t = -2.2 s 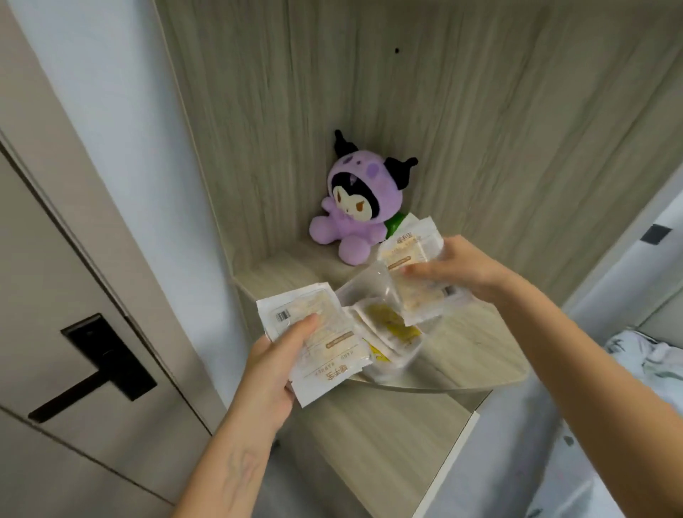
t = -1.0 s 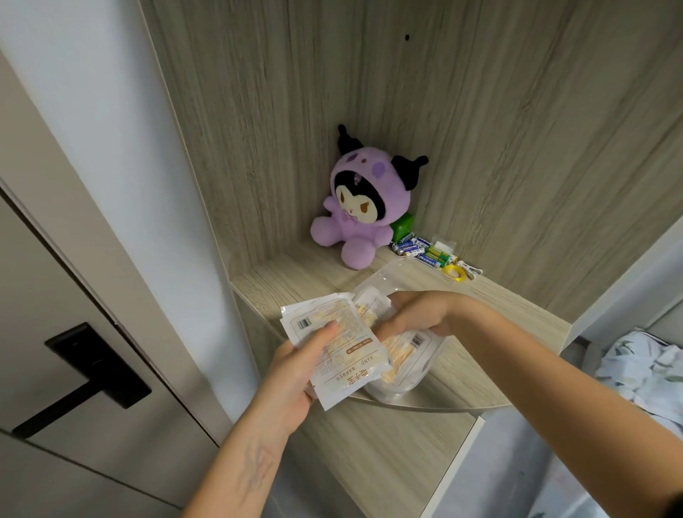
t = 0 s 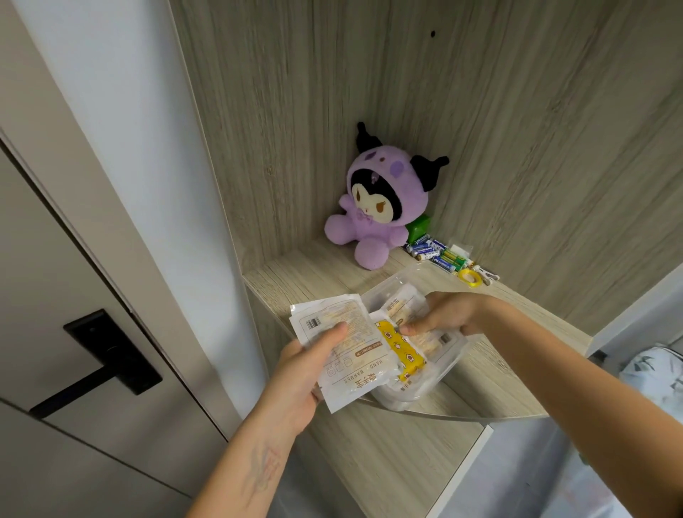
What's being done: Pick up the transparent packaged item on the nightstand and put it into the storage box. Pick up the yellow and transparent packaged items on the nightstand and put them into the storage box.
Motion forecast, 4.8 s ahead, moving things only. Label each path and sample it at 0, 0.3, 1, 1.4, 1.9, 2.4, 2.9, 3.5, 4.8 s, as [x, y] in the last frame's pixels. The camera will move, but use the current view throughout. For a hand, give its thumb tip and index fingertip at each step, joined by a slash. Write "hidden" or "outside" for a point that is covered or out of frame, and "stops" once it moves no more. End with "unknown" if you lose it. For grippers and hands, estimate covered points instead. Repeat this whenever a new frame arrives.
small bunch of clear packets: [418, 326] [422, 326] [433, 349] hidden hidden hidden hidden hidden hidden
stack of white-edged clear packets: [346, 349] [345, 349] [356, 332] [436, 296] [419, 321] [431, 333] [431, 333] hidden hidden
left hand: [350, 324]/[352, 317] [349, 323]/[351, 317] [357, 307]/[363, 304] [343, 308]/[330, 288] [335, 316]/[342, 309] [429, 278]/[417, 287] outside unknown
right hand: [397, 341]/[402, 323] [403, 322]/[421, 288] [376, 290]/[364, 305] [434, 296]/[435, 282] [413, 321]/[438, 313] [517, 323]/[519, 326] outside unknown

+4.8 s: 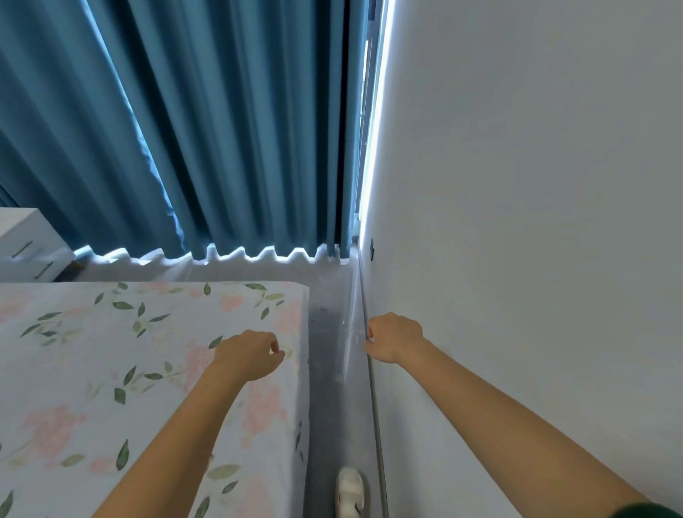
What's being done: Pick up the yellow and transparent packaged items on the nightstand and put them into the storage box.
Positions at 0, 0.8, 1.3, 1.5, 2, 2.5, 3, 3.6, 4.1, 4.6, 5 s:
left hand: [286, 347]/[276, 345] [289, 175]/[285, 182] [252, 132]/[249, 140] [229, 126]/[228, 135] [161, 130]/[157, 139] [62, 144]/[64, 153] outside outside outside outside outside
right hand: [369, 338]/[373, 335] [339, 173]/[341, 177] [292, 125]/[295, 129] [263, 117]/[266, 121] [187, 119]/[188, 122] [93, 130]/[91, 133] [4, 139]/[1, 142] outside outside outside outside

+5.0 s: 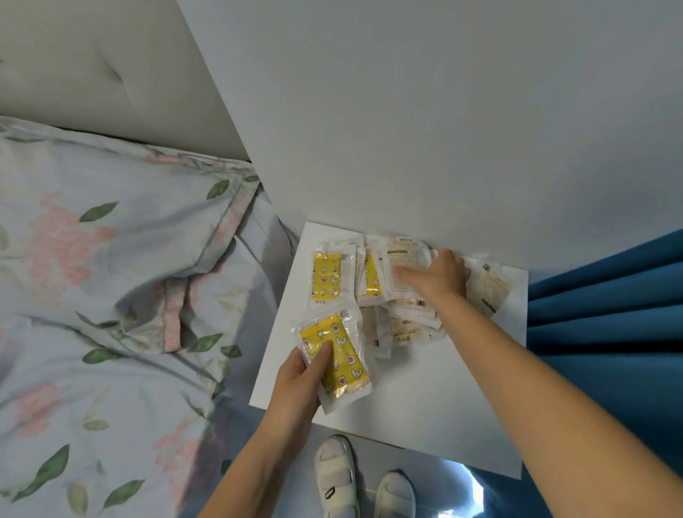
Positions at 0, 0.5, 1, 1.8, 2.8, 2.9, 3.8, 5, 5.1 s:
yellow patterned packet: [335, 355] [332, 339] hidden hidden hidden hidden hidden hidden hidden
clear packet with beige label: [407, 267] [407, 270] [349, 323] [339, 343] hidden hidden hidden hidden hidden
clear packet with beige label and barcode: hidden hidden [397, 263] [411, 261] [390, 337] [394, 339] [407, 370] hidden hidden
clear packets with beige contents: [489, 288] [489, 288] [489, 288] [489, 288] [484, 285] [482, 283] [531, 316] hidden hidden
left hand: [328, 344]/[339, 338] [326, 325]/[311, 302] [349, 306]/[345, 299] [343, 326]/[338, 317] [393, 322]/[385, 312] [398, 324]/[388, 312] [406, 349]/[396, 340] unknown
right hand: [393, 266]/[434, 257] [426, 276]/[434, 273] [364, 313]/[365, 312] [401, 267]/[415, 257] [460, 284]/[497, 294] [464, 283]/[502, 289] [513, 312]/[522, 308] unknown

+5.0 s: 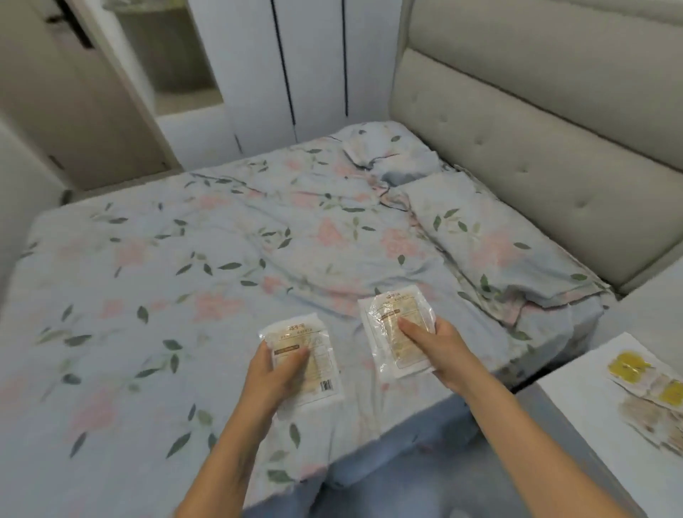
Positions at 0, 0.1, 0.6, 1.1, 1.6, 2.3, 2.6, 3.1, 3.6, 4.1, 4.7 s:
clear packet with beige label and barcode: [302, 361] [199, 390] outside hidden hidden outside outside outside outside outside outside
clear packets with beige contents: [401, 331] [303, 342] outside hidden hidden hidden outside outside outside outside outside
left hand: [306, 352]/[303, 344] [208, 371]/[204, 365] outside unknown
right hand: [398, 324]/[395, 320] [314, 330]/[313, 328] outside outside unknown

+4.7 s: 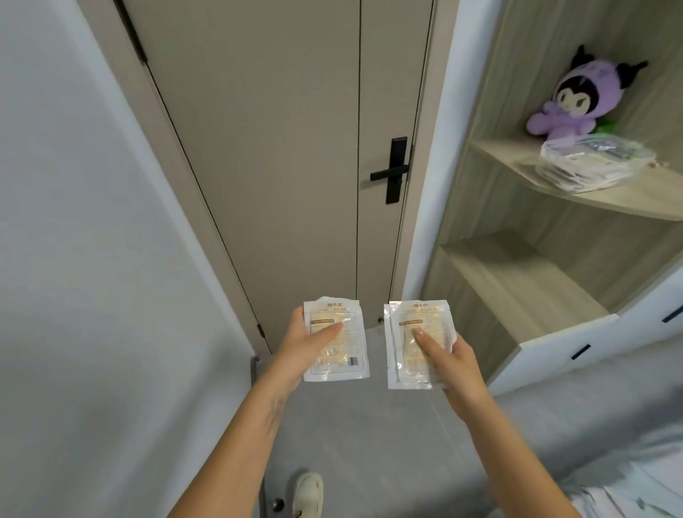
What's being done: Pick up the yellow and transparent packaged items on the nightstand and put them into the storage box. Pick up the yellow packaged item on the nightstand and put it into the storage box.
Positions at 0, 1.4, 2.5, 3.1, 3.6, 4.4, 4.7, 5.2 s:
clear packet with beige label and barcode: [335, 340] [558, 141] [586, 158] [572, 165] [569, 157] hidden hidden hidden
clear packets with beige contents: [419, 343] [645, 82] [631, 66] [631, 66] [631, 66] hidden hidden hidden
left hand: [341, 323]/[325, 310] [561, 132]/[547, 133] [560, 126]/[549, 123] [548, 142]/[546, 149] [600, 105]/[586, 115] outside outside outside
right hand: [416, 332]/[414, 325] [625, 122]/[624, 132] [582, 155]/[588, 157] [568, 155]/[574, 156] outside outside outside unknown

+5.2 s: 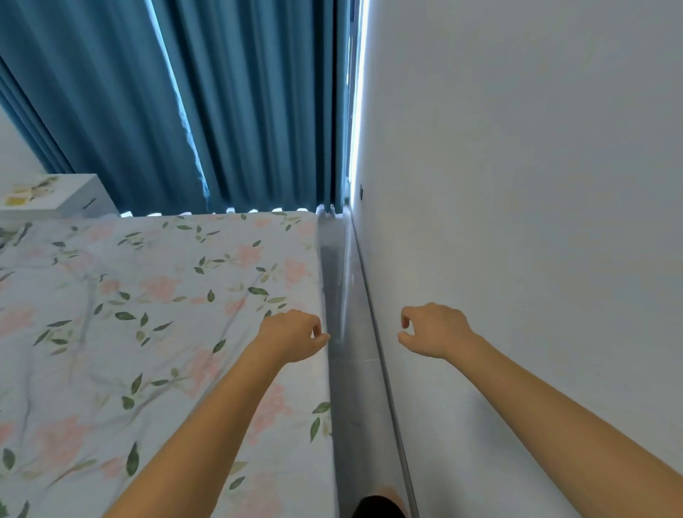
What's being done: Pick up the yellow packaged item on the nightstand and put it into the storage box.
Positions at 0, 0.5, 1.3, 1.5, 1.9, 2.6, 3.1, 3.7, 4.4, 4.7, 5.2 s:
left hand: [329, 330]/[317, 331] [319, 246]/[312, 250] [303, 160]/[297, 166] [307, 139]/[302, 144] [303, 118]/[300, 124] [253, 102]/[250, 107] [195, 100]/[192, 108] [106, 107]/[106, 115] [25, 146]/[25, 152] [13, 173]/[13, 178] [19, 191]/[1, 204]
right hand: [402, 327]/[405, 322] [379, 246]/[381, 240] [349, 152]/[350, 153] [345, 133]/[347, 135] [330, 116]/[331, 120] [274, 95]/[274, 97] [205, 93]/[205, 95] [114, 98]/[113, 100] [39, 134]/[37, 138] [31, 161]/[29, 165] [36, 177]/[29, 179]

